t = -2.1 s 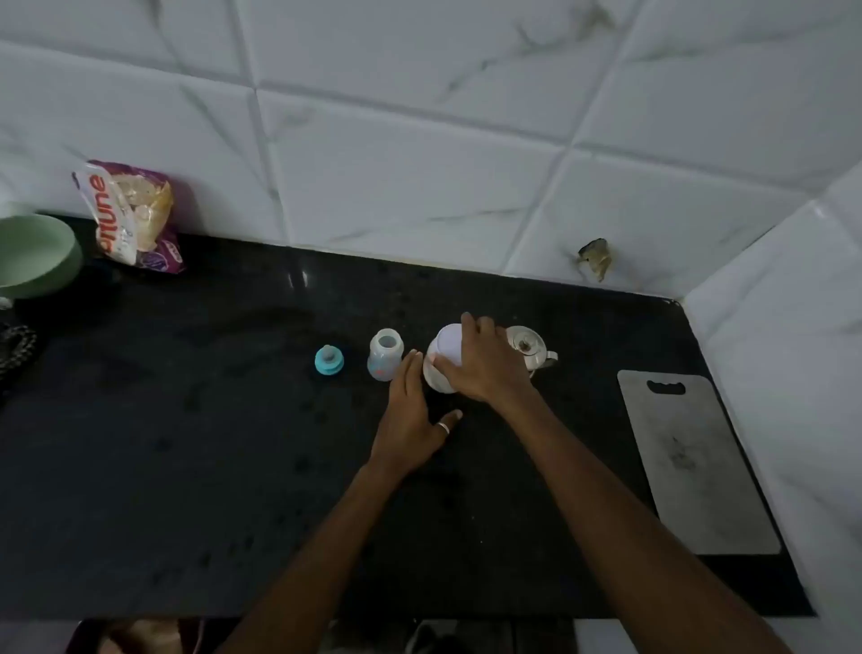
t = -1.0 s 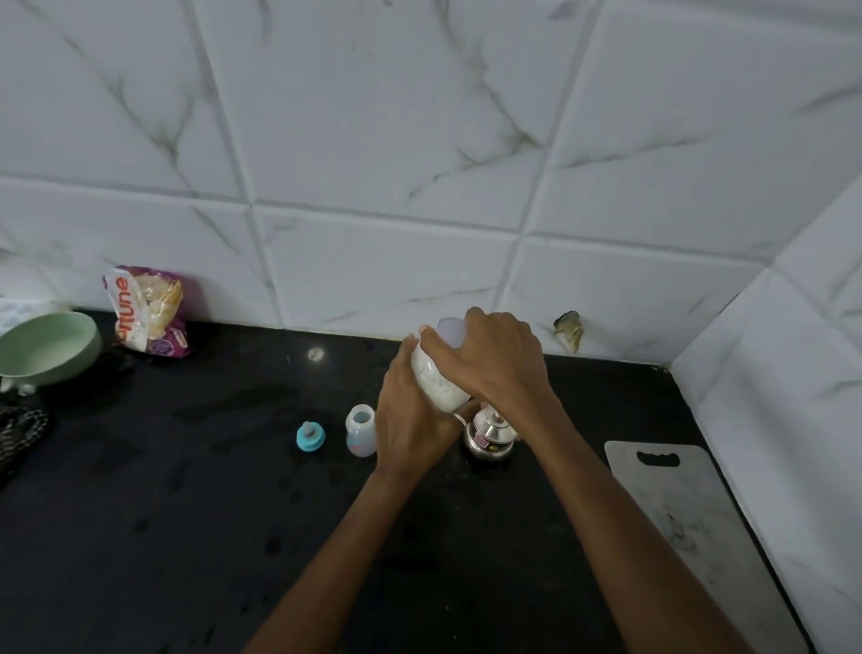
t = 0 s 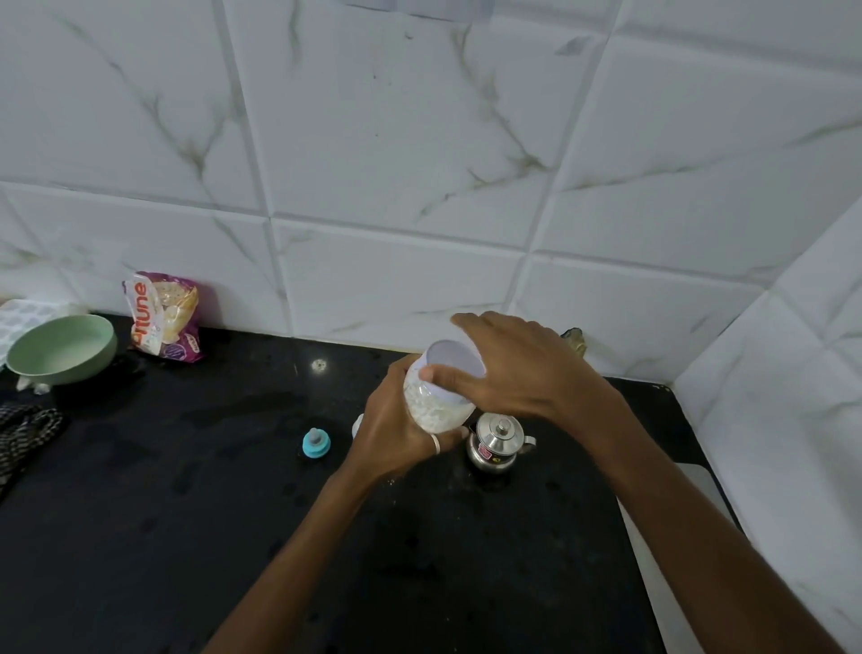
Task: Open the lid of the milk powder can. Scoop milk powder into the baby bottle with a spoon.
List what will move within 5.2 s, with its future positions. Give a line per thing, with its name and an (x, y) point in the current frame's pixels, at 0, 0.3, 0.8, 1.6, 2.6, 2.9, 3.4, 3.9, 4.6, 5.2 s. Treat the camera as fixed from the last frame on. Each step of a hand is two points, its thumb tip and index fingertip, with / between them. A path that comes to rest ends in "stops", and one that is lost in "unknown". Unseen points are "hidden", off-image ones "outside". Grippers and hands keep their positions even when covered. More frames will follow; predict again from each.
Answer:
clear jar of milk powder: (436, 402) (438, 402) (434, 403) (422, 398) (401, 445) (405, 470) (416, 483) (418, 484) (419, 475) (422, 470)
round lavender lid: (453, 365) (450, 361) (450, 363) (444, 369) (487, 497) (471, 522) (471, 535) stops
left hand: (467, 436)/(442, 363) (465, 428)/(448, 362) (464, 424)/(460, 358) (434, 449)/(432, 399) (436, 480)/(391, 413) (436, 509)/(393, 439) (441, 514)/(417, 454) (437, 495)/(405, 444) (421, 503)/(394, 441) (427, 497)/(401, 440)
right hand: (427, 366)/(452, 320) (416, 363)/(470, 357) (420, 361)/(468, 342) (440, 403)/(415, 333) (465, 504)/(497, 469) (451, 530)/(482, 494) (461, 460)/(461, 448) (450, 479)/(454, 466) (472, 488)/(451, 478) (460, 466)/(452, 456)

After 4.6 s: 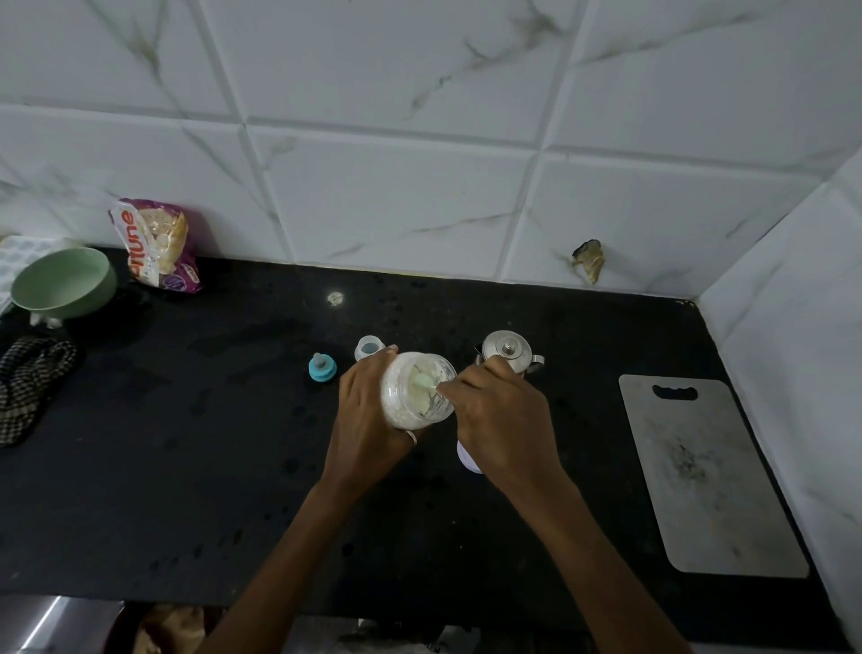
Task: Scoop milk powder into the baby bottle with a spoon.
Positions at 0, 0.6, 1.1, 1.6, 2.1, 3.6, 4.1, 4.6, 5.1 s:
clear jar of milk powder: (415, 392) (415, 388) (424, 371) (431, 342) (438, 360) stops
pale green measuring scoop: (430, 384) (436, 384) (461, 351) (476, 302) (478, 312) (443, 341) (427, 286) (407, 163) (410, 159)
translucent baby bottle: (369, 351) (369, 351) (369, 351) (369, 351) (369, 351) (365, 357) (345, 303) (340, 224) (351, 204)
left hand: (423, 420)/(393, 362) (428, 414)/(401, 360) (454, 408)/(412, 347) (466, 372)/(433, 324) (466, 392)/(426, 346) (392, 376)/(359, 337) (377, 323)/(355, 291) (394, 249)/(349, 198) (404, 227)/(353, 175)
right hand: (471, 404)/(449, 396) (458, 384)/(449, 374) (493, 355)/(491, 342) (506, 316)/(506, 299) (507, 323)/(509, 309) (466, 354)/(466, 338) (455, 303)/(452, 291) (457, 174)/(458, 164) (466, 160)/(463, 147)

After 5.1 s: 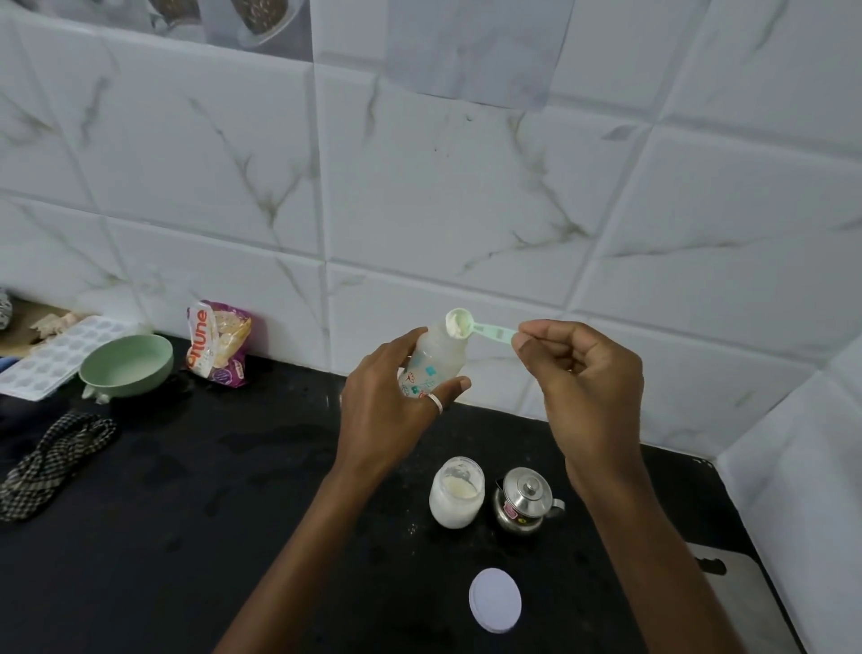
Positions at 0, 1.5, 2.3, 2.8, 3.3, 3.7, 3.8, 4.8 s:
pale green measuring scoop: (478, 328) (456, 335) (505, 344) (491, 444) (457, 484) (459, 480) (459, 479) hidden
translucent baby bottle: (434, 360) (425, 363) (429, 376) (418, 427) (398, 450) (398, 456) (400, 455) (466, 461)
left hand: (466, 378)/(425, 327) (457, 379)/(419, 332) (459, 395)/(424, 353) (444, 449)/(415, 407) (421, 472)/(398, 434) (419, 480)/(397, 439) (421, 479)/(400, 439) (483, 484)/(461, 439)
right hand: (524, 338)/(523, 328) (502, 362)/(502, 345) (540, 370)/(543, 359) (525, 452)/(522, 441) (474, 472)/(463, 468) (468, 470)/(462, 456) (470, 467)/(462, 455) (585, 464)/(566, 472)

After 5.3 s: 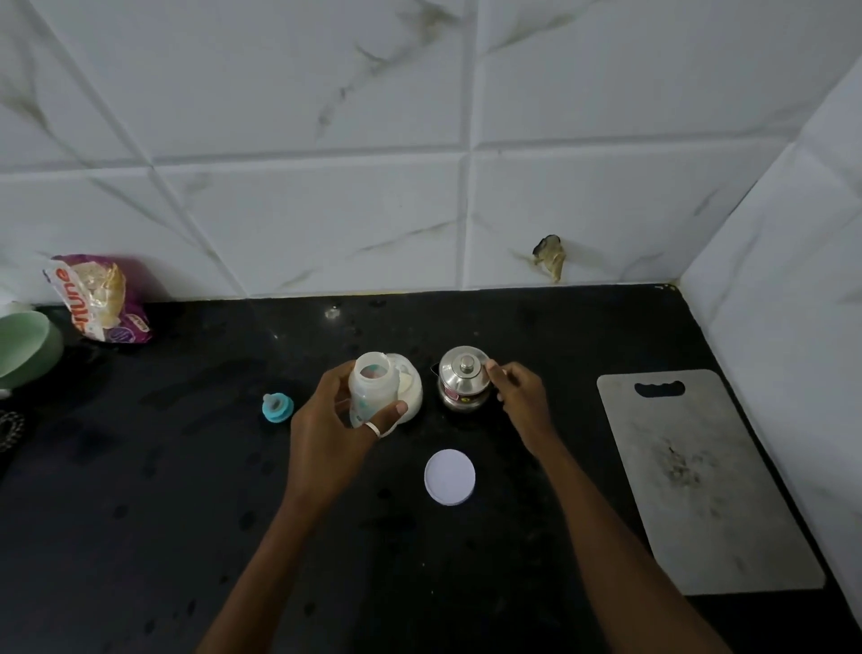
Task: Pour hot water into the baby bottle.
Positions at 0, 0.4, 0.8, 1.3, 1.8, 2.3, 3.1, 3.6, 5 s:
translucent baby bottle: (373, 390) (364, 400) (353, 375) (323, 287) (306, 248) (304, 253) (288, 257) (282, 258) (277, 264)
small steel teapot: (463, 379) (463, 381) (463, 347) (413, 182) (368, 163) (342, 156) (282, 146) (258, 122) (248, 117)
left hand: (400, 411)/(365, 364) (392, 421)/(358, 375) (383, 395)/(347, 351) (362, 311)/(311, 256) (341, 268)/(289, 213) (341, 273)/(290, 222) (322, 277)/(273, 227) (317, 279)/(266, 226) (314, 287)/(262, 234)
right hand: (488, 364)/(494, 390) (488, 365)/(487, 380) (498, 329)/(486, 337) (519, 110)/(501, 149) (467, 60)/(469, 95) (377, 27)/(428, 90) (315, 25)/(366, 50) outside/(343, 11) outside

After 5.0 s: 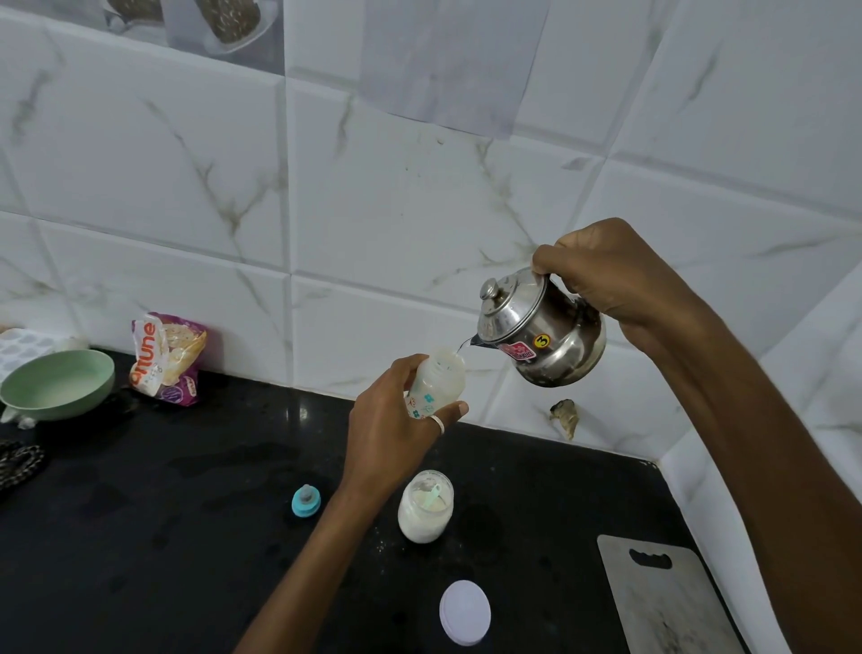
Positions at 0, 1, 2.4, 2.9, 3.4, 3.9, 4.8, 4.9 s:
right hand: (534, 266)/(571, 277) (527, 261)/(577, 262) (522, 263)/(571, 261) (523, 263)/(573, 260) (525, 263)/(580, 261) (528, 268)/(567, 276) (547, 274)/(587, 283) (548, 272)/(587, 284)

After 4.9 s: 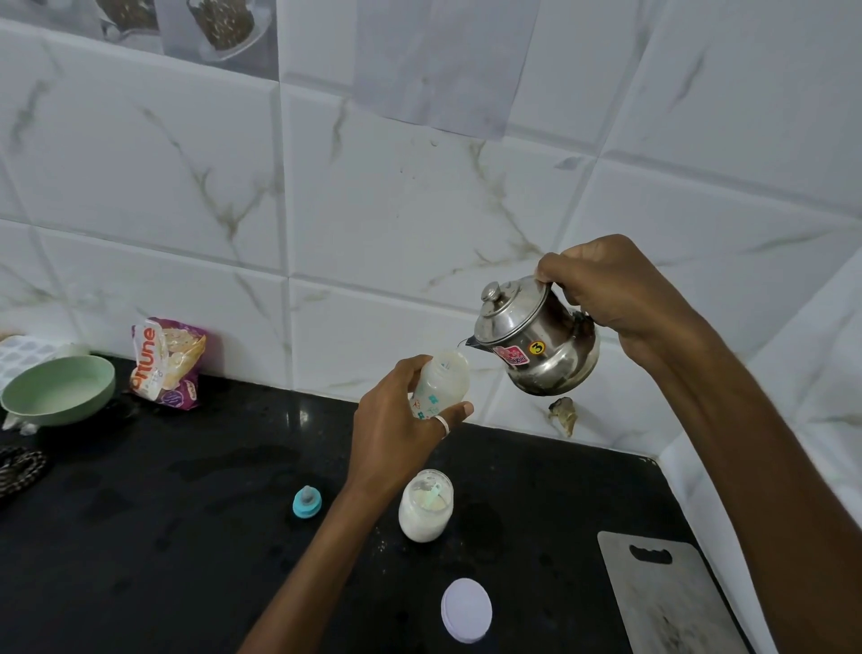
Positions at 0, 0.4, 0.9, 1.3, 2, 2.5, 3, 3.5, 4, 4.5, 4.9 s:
translucent baby bottle: (440, 384) (444, 382) (444, 379) (452, 377) (464, 436) (449, 474) (445, 480) (446, 488) (440, 517) (355, 533) (256, 515)
small steel teapot: (536, 337) (540, 335) (534, 339) (535, 351) (552, 442) (517, 495) (498, 508) stops
left hand: (468, 405)/(432, 359) (469, 401)/(432, 357) (471, 398)/(435, 354) (478, 395)/(439, 351) (489, 456)/(460, 414) (471, 498)/(446, 455) (467, 504)/(443, 460) (468, 510)/(443, 465) (465, 540)/(437, 492) (382, 553)/(352, 503) (278, 533)/(259, 490)
right hand: (540, 271)/(578, 281) (544, 269)/(569, 284) (548, 277)/(562, 290) (570, 304)/(575, 320) (582, 424)/(591, 438) (539, 487)/(541, 490) (519, 504)/(526, 507) (528, 491)/(526, 505) (531, 512)/(538, 520) (469, 529)/(478, 524) (351, 514)/(363, 501)

